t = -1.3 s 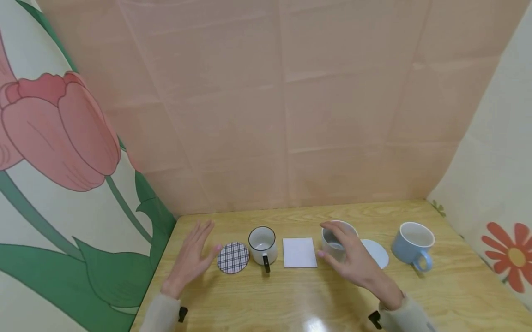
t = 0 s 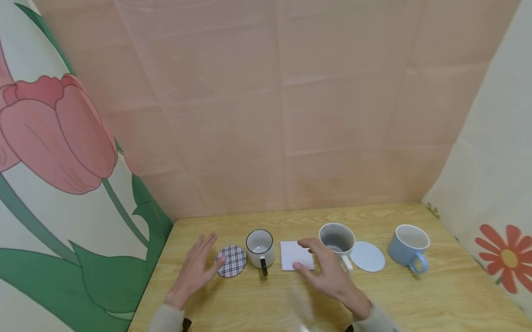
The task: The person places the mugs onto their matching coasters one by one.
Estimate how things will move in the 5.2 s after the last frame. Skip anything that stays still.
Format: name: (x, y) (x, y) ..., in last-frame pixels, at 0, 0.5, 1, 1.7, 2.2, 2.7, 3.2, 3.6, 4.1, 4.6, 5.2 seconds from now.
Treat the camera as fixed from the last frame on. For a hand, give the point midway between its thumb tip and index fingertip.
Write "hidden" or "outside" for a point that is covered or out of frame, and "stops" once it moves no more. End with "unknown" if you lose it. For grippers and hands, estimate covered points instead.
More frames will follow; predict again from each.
left hand: (229, 246) (231, 249) (234, 255) (232, 261) stops
right hand: (306, 254) (298, 257) (291, 263) (286, 267) (281, 269) (277, 272) (272, 274) stops

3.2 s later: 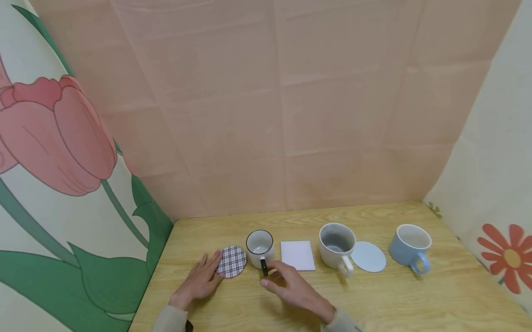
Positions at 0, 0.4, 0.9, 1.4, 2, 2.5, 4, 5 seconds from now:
small white mug with black rim and handle: (260, 249) (260, 249) (260, 249) (260, 249) (260, 249) (260, 249) (254, 243) (247, 243)
right hand: (273, 275) (270, 275) (268, 272) (267, 271) (270, 271) (270, 270) (269, 261) (263, 263)

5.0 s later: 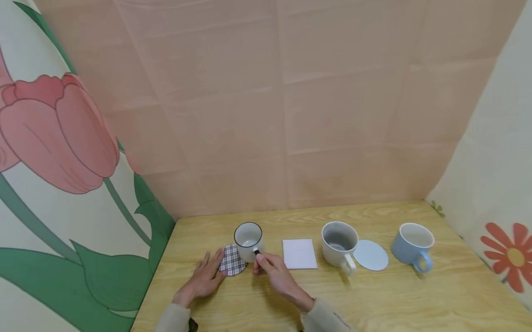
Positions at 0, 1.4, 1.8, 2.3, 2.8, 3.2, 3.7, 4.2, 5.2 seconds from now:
small white mug with black rim and handle: (249, 242) (239, 241) (236, 242) (232, 245) (229, 246) stops
right hand: (265, 262) (256, 259) (253, 259) (249, 262) (245, 264) stops

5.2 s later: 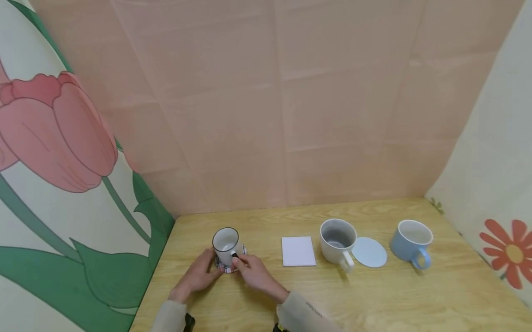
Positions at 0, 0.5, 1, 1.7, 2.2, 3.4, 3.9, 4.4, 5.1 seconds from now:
left hand: (231, 257) (227, 253) (223, 248) (229, 243) (235, 242) (258, 241) (265, 240) (272, 237) (283, 240)
right hand: (242, 264) (243, 265) (247, 266) (255, 257) (265, 252) (294, 248) (304, 247) (325, 241) (342, 242)

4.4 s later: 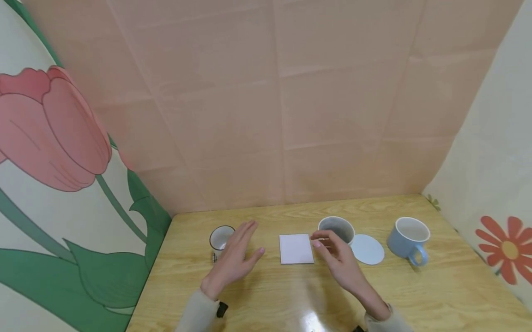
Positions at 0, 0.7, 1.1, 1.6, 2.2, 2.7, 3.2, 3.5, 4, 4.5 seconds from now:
left hand: (270, 236) (282, 238) (286, 241) (291, 243) (292, 246) stops
right hand: (323, 239) (341, 240) (348, 239) (358, 240) (363, 247) (361, 252) (356, 257) (355, 258) stops

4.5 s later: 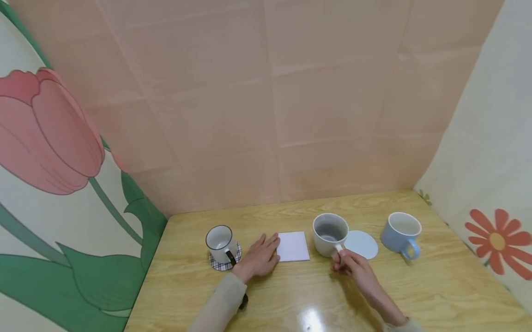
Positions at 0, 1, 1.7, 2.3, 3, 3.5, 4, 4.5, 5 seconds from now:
large white mug: (330, 235) (330, 233) (324, 230) (321, 228) (315, 225) (311, 225) (308, 226) stops
right hand: (347, 257) (348, 254) (345, 252) (342, 249) (338, 247) (334, 247) (330, 249) (328, 250) (325, 250)

